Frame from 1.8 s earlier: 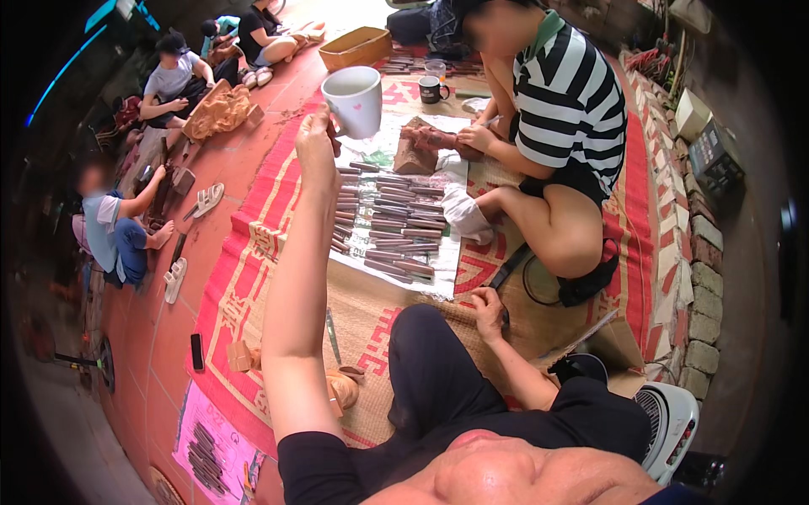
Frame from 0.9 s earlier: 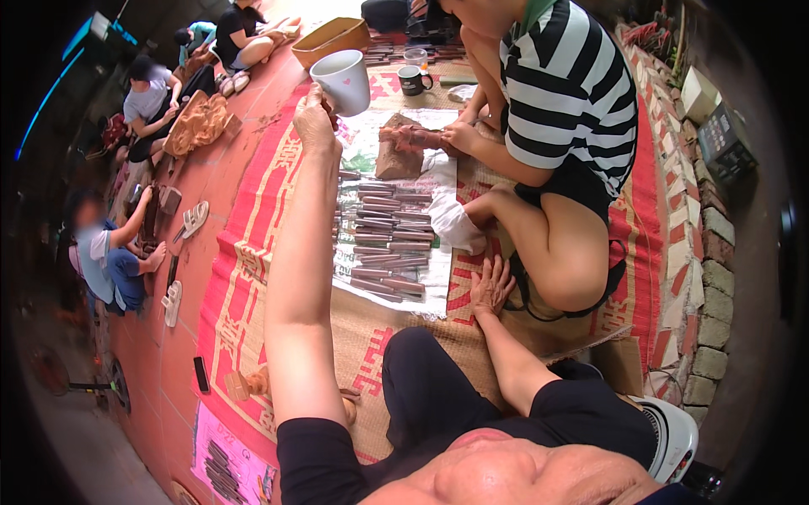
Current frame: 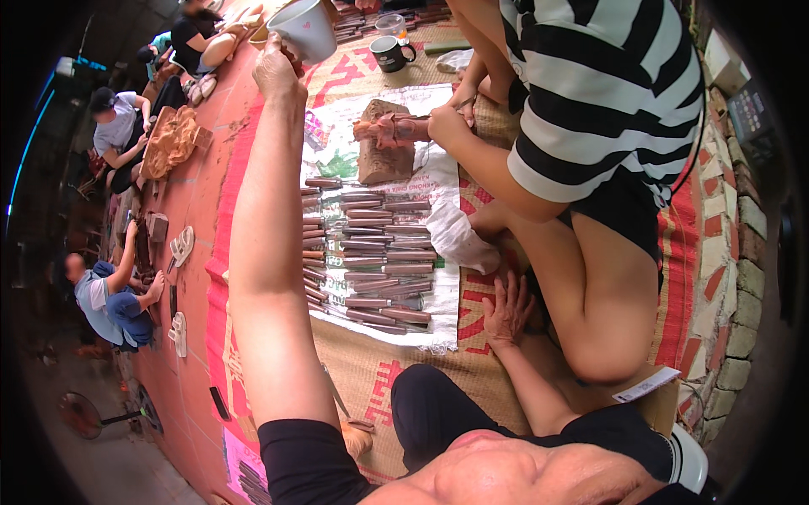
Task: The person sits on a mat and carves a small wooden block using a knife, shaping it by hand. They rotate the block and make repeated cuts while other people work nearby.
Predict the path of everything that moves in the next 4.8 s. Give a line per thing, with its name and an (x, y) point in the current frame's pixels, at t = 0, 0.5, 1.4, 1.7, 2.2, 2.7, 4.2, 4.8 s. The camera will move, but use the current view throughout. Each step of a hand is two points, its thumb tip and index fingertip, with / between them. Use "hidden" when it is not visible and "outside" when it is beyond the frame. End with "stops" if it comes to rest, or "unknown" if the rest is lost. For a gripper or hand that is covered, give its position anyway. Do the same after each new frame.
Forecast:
small folded piece of sandpaper: (362, 424) (362, 424) (362, 424) (362, 424) (362, 424) (362, 424) hidden (375, 397)
left hand: (272, 32)/(283, 43) (303, 9)/(315, 16) (293, 437)/(277, 435) outside outside outside outside outside
right hand: (486, 299)/(499, 279) (482, 310)/(494, 284) (484, 296)/(497, 274) (483, 273)/(500, 251) (382, 360)/(375, 345) (372, 423)/(360, 409) (390, 407)/(382, 394) (379, 399)/(378, 387)

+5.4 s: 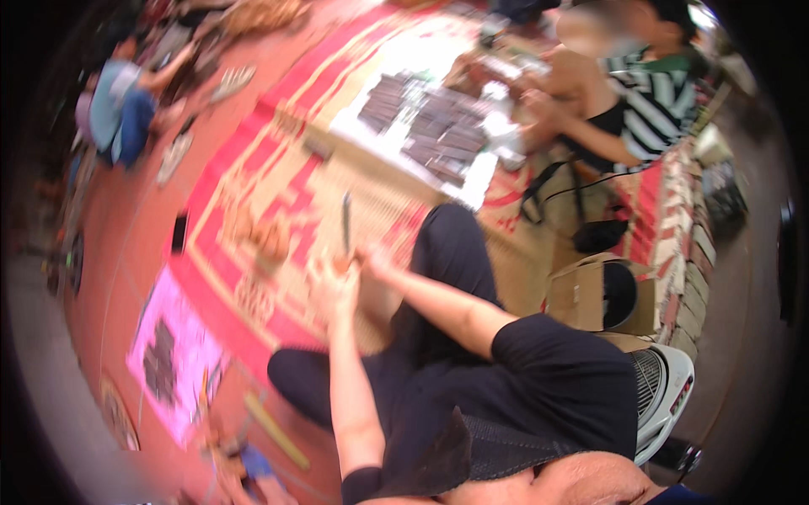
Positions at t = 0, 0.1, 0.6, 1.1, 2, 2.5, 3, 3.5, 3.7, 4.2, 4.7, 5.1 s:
pale carved wooden figurine with square base: (340, 266) (340, 269) (325, 285) (319, 288) (327, 284) (327, 285) (325, 285) (325, 285) (320, 292) (313, 308) (317, 296) (314, 304)
small folded piece of sandpaper: (368, 257) (367, 257) (365, 257) (367, 272) (365, 273) (365, 275) (365, 276) (368, 267) (363, 263) (319, 300) (324, 280) (323, 278)
left hand: (354, 266)/(324, 250) (351, 267)/(324, 252) (311, 287)/(290, 277) (303, 292)/(283, 288) (314, 277)/(294, 276) (315, 277)/(295, 275) (315, 279)/(295, 276) (313, 279)/(294, 277) (307, 297)/(288, 293) (305, 310)/(285, 305) (319, 289)/(298, 289) (313, 306)/(294, 301)
right hand: (357, 263)/(358, 258) (354, 263)/(358, 258) (362, 267)/(364, 258) (360, 271)/(366, 275) (359, 274)/(365, 277) (359, 276)/(365, 278) (360, 276)/(368, 279) (367, 268)/(368, 270) (360, 261)/(363, 263) (317, 298)/(326, 295) (325, 283)/(332, 279) (323, 283)/(328, 281)

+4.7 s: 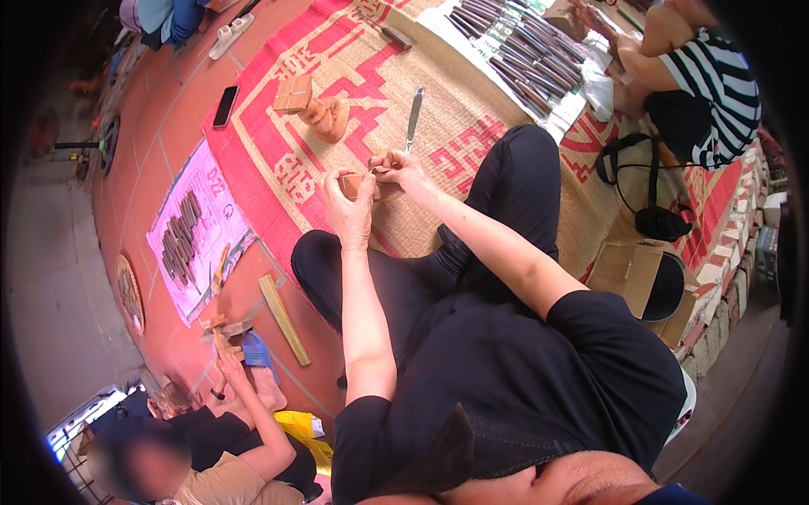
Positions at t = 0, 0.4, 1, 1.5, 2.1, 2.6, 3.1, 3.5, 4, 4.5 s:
small folded piece of sandpaper: (378, 170) (378, 168) (381, 166) (374, 178) (382, 163) (375, 181) (383, 166) (386, 162) (392, 158) (384, 161)
left hand: (371, 177)/(348, 173) (360, 194)/(340, 185) (360, 192)/(338, 181) (354, 188)/(336, 188) (359, 185)/(339, 186) (357, 186)/(337, 188) (356, 186)/(335, 186) (357, 185)/(337, 186) (367, 176)/(346, 179) (365, 178)/(344, 182)
right hand: (378, 174)/(387, 171) (376, 174)/(382, 172) (385, 174)/(388, 169) (378, 182)/(385, 179) (382, 166)/(392, 167) (377, 184)/(387, 182) (379, 171)/(391, 172) (383, 167)/(392, 167) (390, 165)/(387, 153) (388, 162)/(389, 161)

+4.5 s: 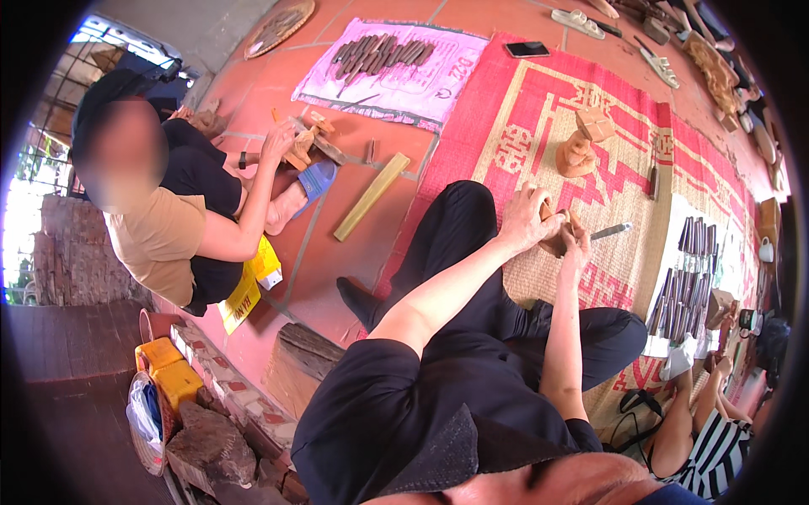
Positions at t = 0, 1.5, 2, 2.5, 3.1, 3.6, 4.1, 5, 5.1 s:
small folded piece of sandpaper: (568, 225) (565, 233) (564, 231) (564, 228) (568, 229) (574, 247) (571, 244) (565, 228) (562, 227)
left hand: (561, 221)/(548, 202) (561, 216)/(547, 199) (553, 211)/(540, 193) (559, 211)/(545, 195) (552, 205)/(538, 190) (556, 205)/(545, 183) (551, 206)/(544, 185) (559, 214)/(553, 196) (559, 215)/(554, 196)
right hand: (568, 228)/(570, 230) (556, 234)/(566, 227) (542, 232)/(554, 231) (547, 235)/(558, 234) (567, 232)/(568, 236) (571, 247)/(574, 248) (568, 243)/(571, 246) (563, 229)/(567, 233) (558, 229)/(561, 226)

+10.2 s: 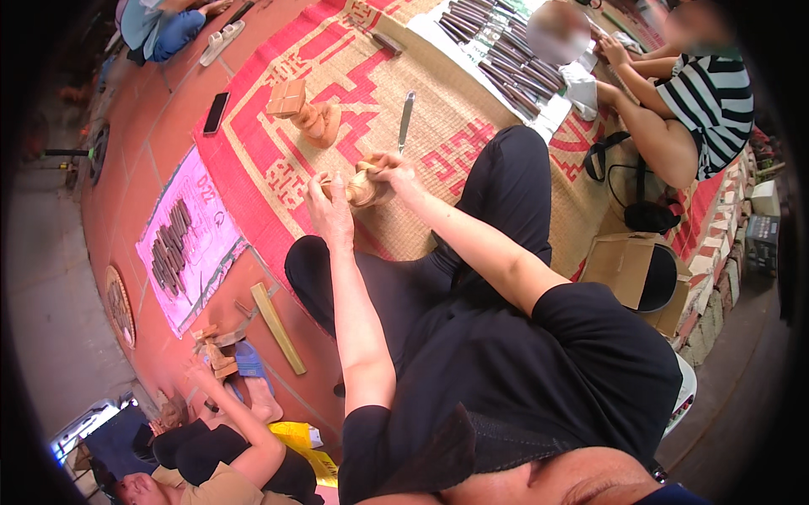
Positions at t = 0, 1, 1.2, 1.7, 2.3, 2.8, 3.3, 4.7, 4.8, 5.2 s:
small folded piece of sandpaper: (372, 170) (364, 177) (379, 166) (376, 168) (380, 170) (382, 166) (370, 180) (372, 183) (389, 175) (387, 174)

